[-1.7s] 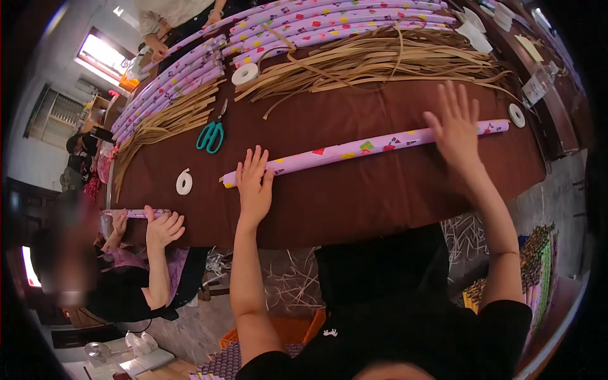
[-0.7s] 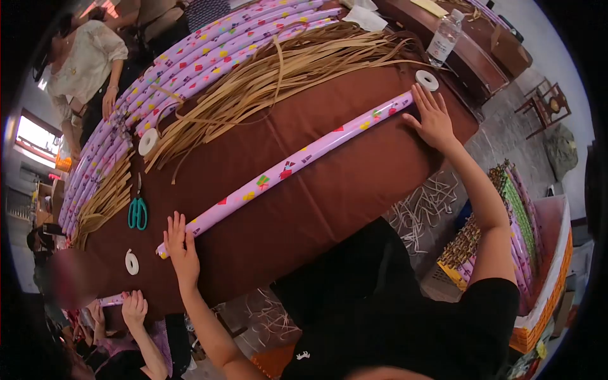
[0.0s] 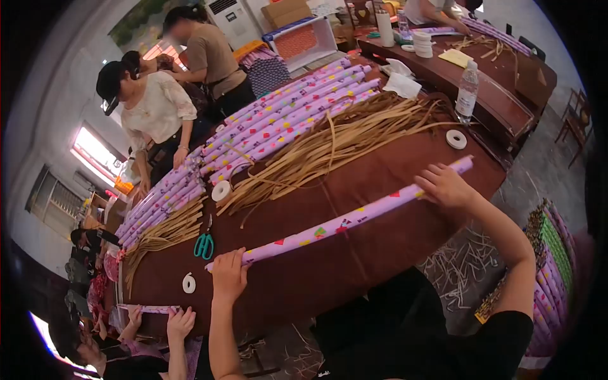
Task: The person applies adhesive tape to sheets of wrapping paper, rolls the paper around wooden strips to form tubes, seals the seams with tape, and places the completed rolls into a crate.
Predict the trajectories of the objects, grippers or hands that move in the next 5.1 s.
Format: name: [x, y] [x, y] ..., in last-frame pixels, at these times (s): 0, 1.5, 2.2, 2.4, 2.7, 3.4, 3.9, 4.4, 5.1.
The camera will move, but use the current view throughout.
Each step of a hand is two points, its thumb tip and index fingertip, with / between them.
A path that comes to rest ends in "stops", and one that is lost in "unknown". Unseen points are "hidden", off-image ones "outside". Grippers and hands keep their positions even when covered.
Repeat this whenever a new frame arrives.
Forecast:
purple patterned wrapping paper roll: [340, 224] [427, 169] [538, 187] [554, 245] [550, 283] [565, 273] [568, 263] [564, 246] [566, 247]
left hand: [248, 267]/[244, 249] [407, 177]/[376, 125] [428, 228]/[432, 212] [430, 224]/[437, 220] [430, 225]/[435, 227] [428, 224]/[432, 227] [429, 225]/[433, 229] [435, 231]/[435, 230] unknown
right hand: [422, 200]/[418, 181] [439, 286]/[447, 277] [481, 242]/[486, 240] [517, 245]/[516, 250] [538, 261]/[535, 267] [570, 254]/[565, 277] [557, 248]/[564, 257] [537, 224]/[543, 223] [525, 219]/[528, 217]

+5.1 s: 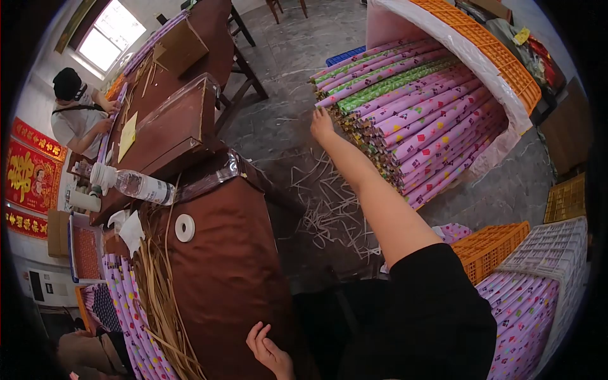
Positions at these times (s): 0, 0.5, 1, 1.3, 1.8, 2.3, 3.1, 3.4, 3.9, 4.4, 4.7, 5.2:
purple wrapping paper roll with loose edge: hidden hidden hidden hidden hidden hidden hidden hidden hidden hidden [512, 368] outside
right hand: [315, 128]/[315, 119] [332, 121]/[330, 109] [325, 217]/[323, 212] [342, 334]/[347, 325] outside outside outside outside outside outside stops

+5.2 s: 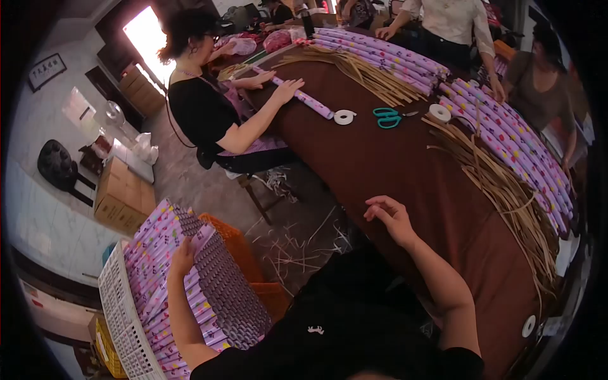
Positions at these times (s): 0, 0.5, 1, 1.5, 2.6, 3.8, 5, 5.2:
purple wrapping paper roll with loose edge: [173, 237] [258, 221] [374, 121] [447, 258] [471, 296] [464, 287] [440, 260] [440, 260]
white tape roll: [529, 326] [529, 326] [529, 326] [529, 326] [529, 326] [529, 327] [414, 220] [415, 216]
left hand: [192, 248]/[190, 238] [331, 237]/[335, 228] [344, 273]/[350, 266] [328, 265]/[344, 262] [424, 251]/[443, 247] [426, 259]/[445, 253] [410, 217]/[412, 204] [406, 223]/[410, 207]
right hand: [374, 207]/[368, 202] [380, 198]/[374, 193] [387, 201]/[364, 203] [466, 254]/[467, 250] [466, 308]/[481, 302] [523, 334]/[528, 329] [413, 231]/[416, 222] [410, 234]/[418, 220]

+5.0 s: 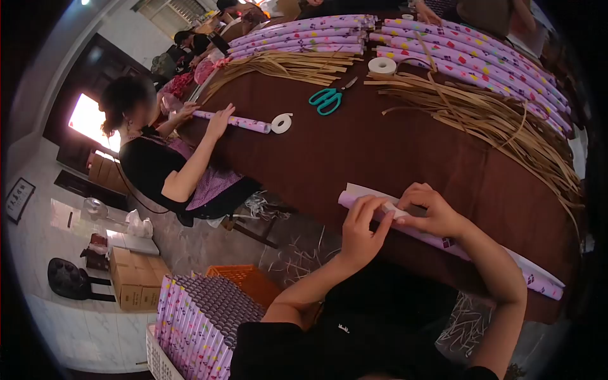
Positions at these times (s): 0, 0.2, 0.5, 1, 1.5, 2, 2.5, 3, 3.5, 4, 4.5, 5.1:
purple wrapping paper roll with loose edge: [442, 240] [442, 240] [442, 240] [442, 240] [442, 240] [442, 240] [442, 240] [442, 240] [442, 240] [442, 240] [452, 242] [454, 243]
white tape roll: [395, 212] [393, 208] [392, 204] [395, 200] [390, 204] [393, 203] [396, 203] [391, 207] [427, 209] [431, 205] [423, 215] [424, 210]
left hand: [388, 212]/[383, 197] [386, 221]/[383, 203] [389, 218]/[383, 203] [393, 218]/[382, 191] [389, 221]/[380, 199] [391, 221]/[387, 209] [392, 217]/[386, 197] [388, 223]/[382, 222] [360, 210]/[348, 206] [354, 193]/[347, 188] [351, 184]/[343, 182] [351, 182]/[342, 179]
right hand: [398, 226]/[399, 213] [396, 232]/[400, 213] [397, 232]/[397, 207] [397, 229]/[397, 204] [397, 233]/[396, 208] [399, 232]/[398, 208] [398, 230]/[401, 206] [398, 233]/[397, 210] [406, 219]/[415, 200] [415, 214]/[407, 213] [407, 221]/[413, 219] [411, 220]/[413, 214]

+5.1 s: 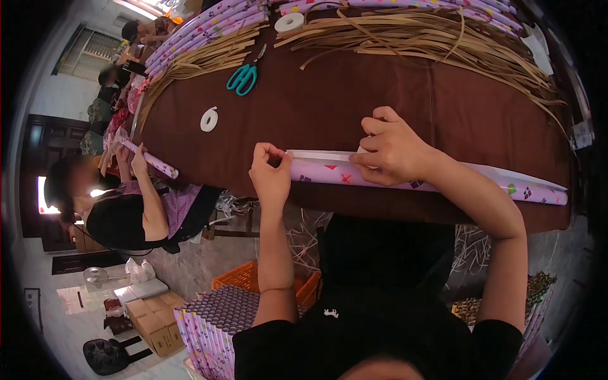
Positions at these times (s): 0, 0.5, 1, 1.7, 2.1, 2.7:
white tape roll: [370, 157] [369, 155] [369, 152] [367, 151] [396, 152] [499, 174]
left hand: [288, 152]/[277, 153] [289, 150]/[277, 151] [291, 150]/[277, 152] [352, 171]/[350, 161] stops
right hand: [362, 170]/[363, 163] [362, 167]/[372, 159] [362, 161]/[376, 158] [361, 162]/[369, 159] [386, 163]/[387, 143] [486, 169]/[502, 160]

